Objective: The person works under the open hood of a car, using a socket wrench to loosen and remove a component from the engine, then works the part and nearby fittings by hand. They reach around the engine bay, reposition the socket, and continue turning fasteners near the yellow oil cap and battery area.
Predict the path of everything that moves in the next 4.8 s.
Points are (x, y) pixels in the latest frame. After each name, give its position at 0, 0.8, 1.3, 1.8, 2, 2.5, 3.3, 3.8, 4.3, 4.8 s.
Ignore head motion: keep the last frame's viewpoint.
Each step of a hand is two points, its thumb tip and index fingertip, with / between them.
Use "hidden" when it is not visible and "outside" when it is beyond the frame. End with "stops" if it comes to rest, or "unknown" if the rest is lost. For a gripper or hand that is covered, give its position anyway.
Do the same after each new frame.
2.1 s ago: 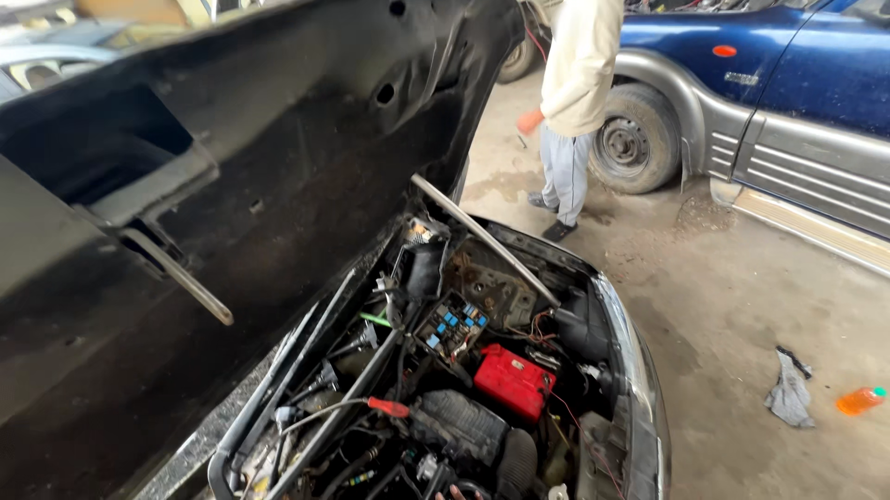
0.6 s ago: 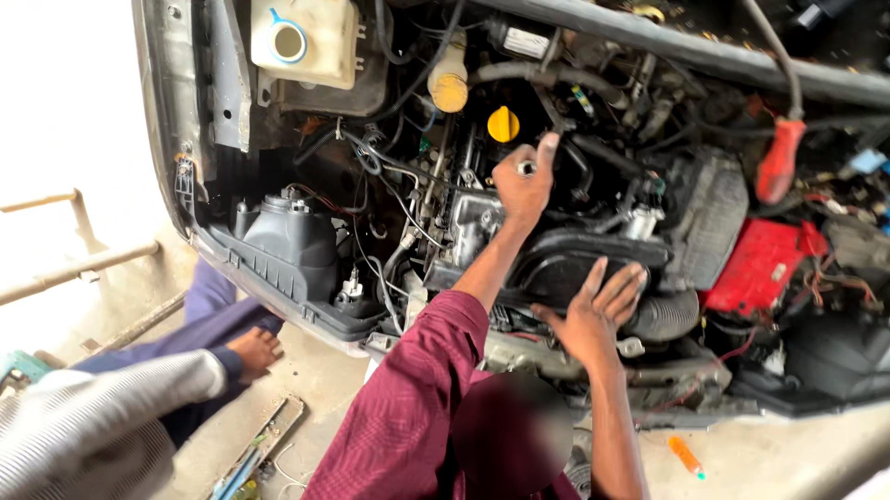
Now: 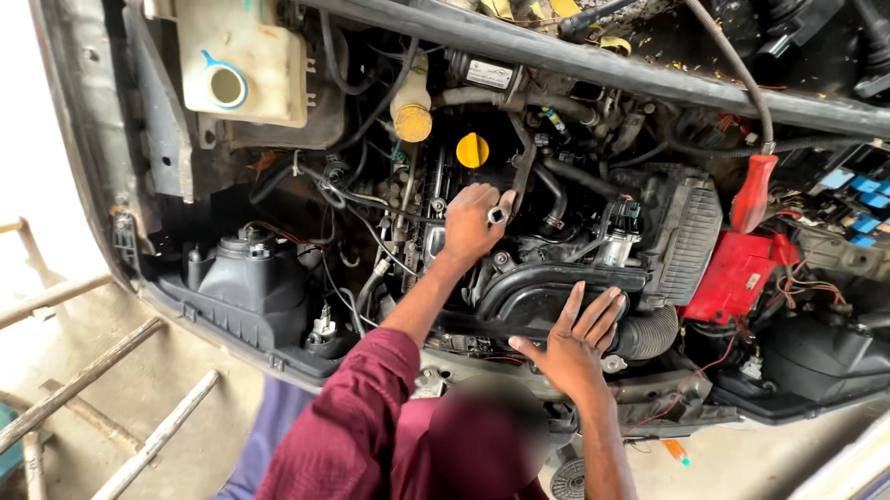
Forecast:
long steel socket extension bar: (495, 215) (467, 214) (458, 211) (459, 212) (461, 212) (462, 216) (616, 282) (611, 219) (571, 207) (553, 226)
left hand: (517, 196)/(496, 209) (479, 199)/(465, 192) (473, 195)/(461, 197) (472, 195)/(461, 195) (472, 195)/(461, 195) (478, 193)/(460, 204) (485, 198)/(464, 200) (479, 197)/(467, 203) stops
right hand: (511, 341)/(588, 287) (497, 331)/(572, 287) (493, 333)/(563, 285) (492, 332)/(560, 286) (493, 332)/(559, 287) (497, 309)/(544, 270) (626, 328)/(652, 295) (630, 232)/(648, 210) (556, 211)/(582, 196) (536, 239)/(560, 215)

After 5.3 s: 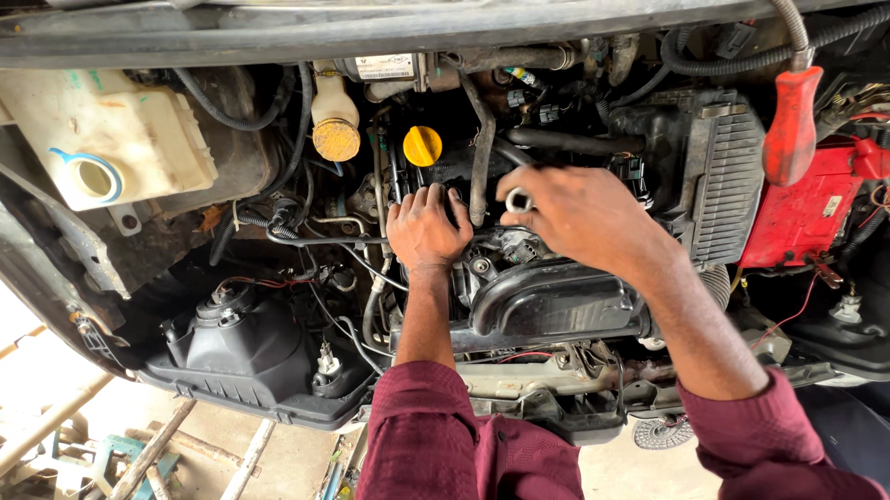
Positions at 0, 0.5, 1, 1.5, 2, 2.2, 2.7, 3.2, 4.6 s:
long steel socket extension bar: (519, 201) (541, 211) (509, 204) (519, 216) (520, 206) (508, 220) (525, 205) stops
right hand: (508, 223)/(515, 190) (559, 231)/(534, 209) (504, 227)/(503, 197) (524, 229)/(507, 209) (523, 229)/(530, 203) (507, 230)/(527, 205) (521, 231)/(540, 199) (515, 238)/(534, 204) (512, 229)/(545, 203)

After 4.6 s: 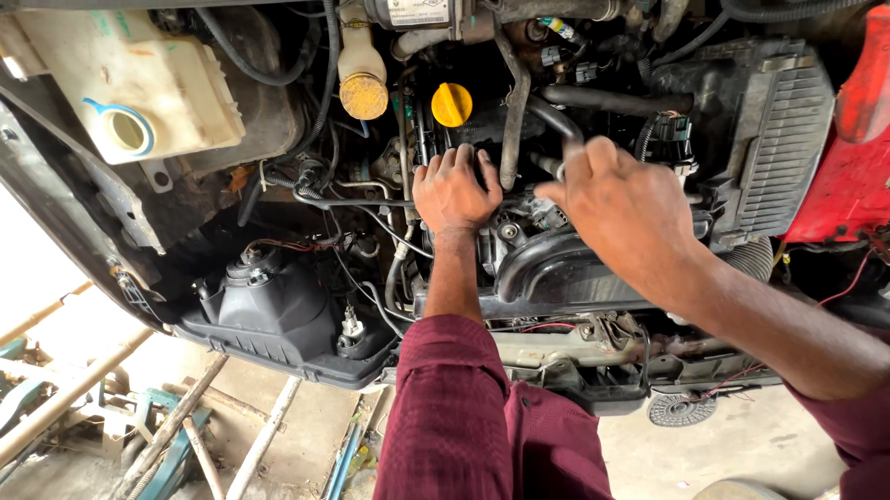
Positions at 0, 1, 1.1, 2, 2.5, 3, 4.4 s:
right hand: (545, 191)/(582, 163) (556, 189)/(571, 164) (551, 189)/(574, 163) (551, 190)/(571, 153) (545, 187)/(563, 142) (539, 191)/(558, 156) (542, 187)/(551, 152)

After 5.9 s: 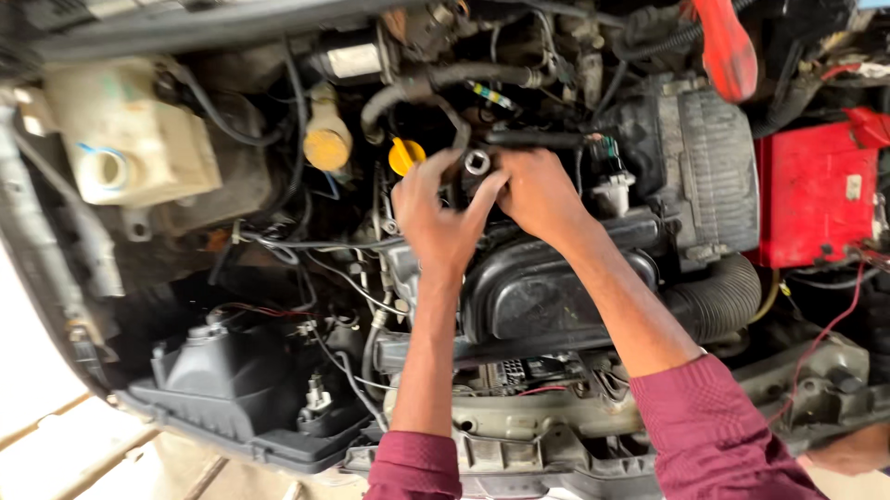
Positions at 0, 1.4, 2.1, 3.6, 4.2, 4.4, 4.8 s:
long steel socket extension bar: (477, 164) (485, 176) (503, 170) (483, 169) stops
left hand: (488, 175)/(451, 160) (504, 183)/(487, 152) (512, 172)/(495, 163) (503, 168)/(475, 147) stops

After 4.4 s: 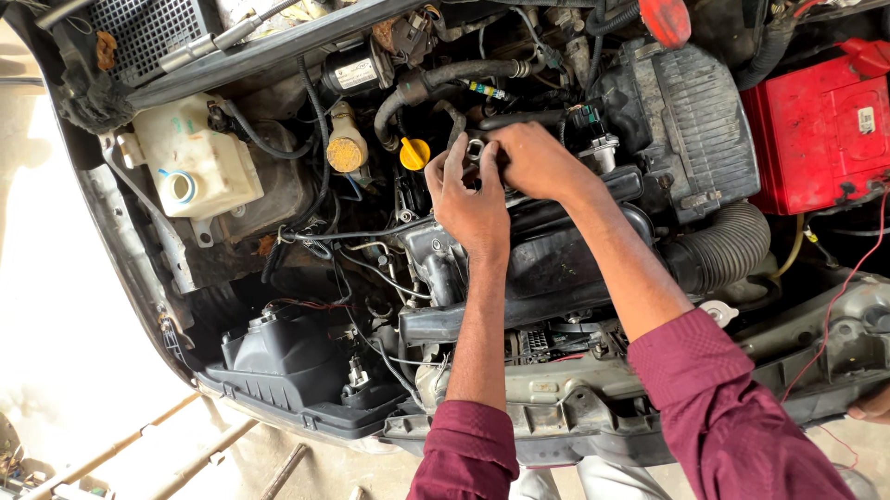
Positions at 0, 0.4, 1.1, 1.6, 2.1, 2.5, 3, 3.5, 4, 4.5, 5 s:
right hand: (495, 159)/(490, 152) (492, 157)/(486, 147) (497, 151)/(497, 148) (503, 150)/(498, 142) (505, 152)/(502, 142) (504, 143)/(502, 140) (504, 153)/(490, 142) (512, 152)/(506, 146) (508, 157)/(505, 151) (504, 145)/(501, 141) (505, 152)/(503, 147)

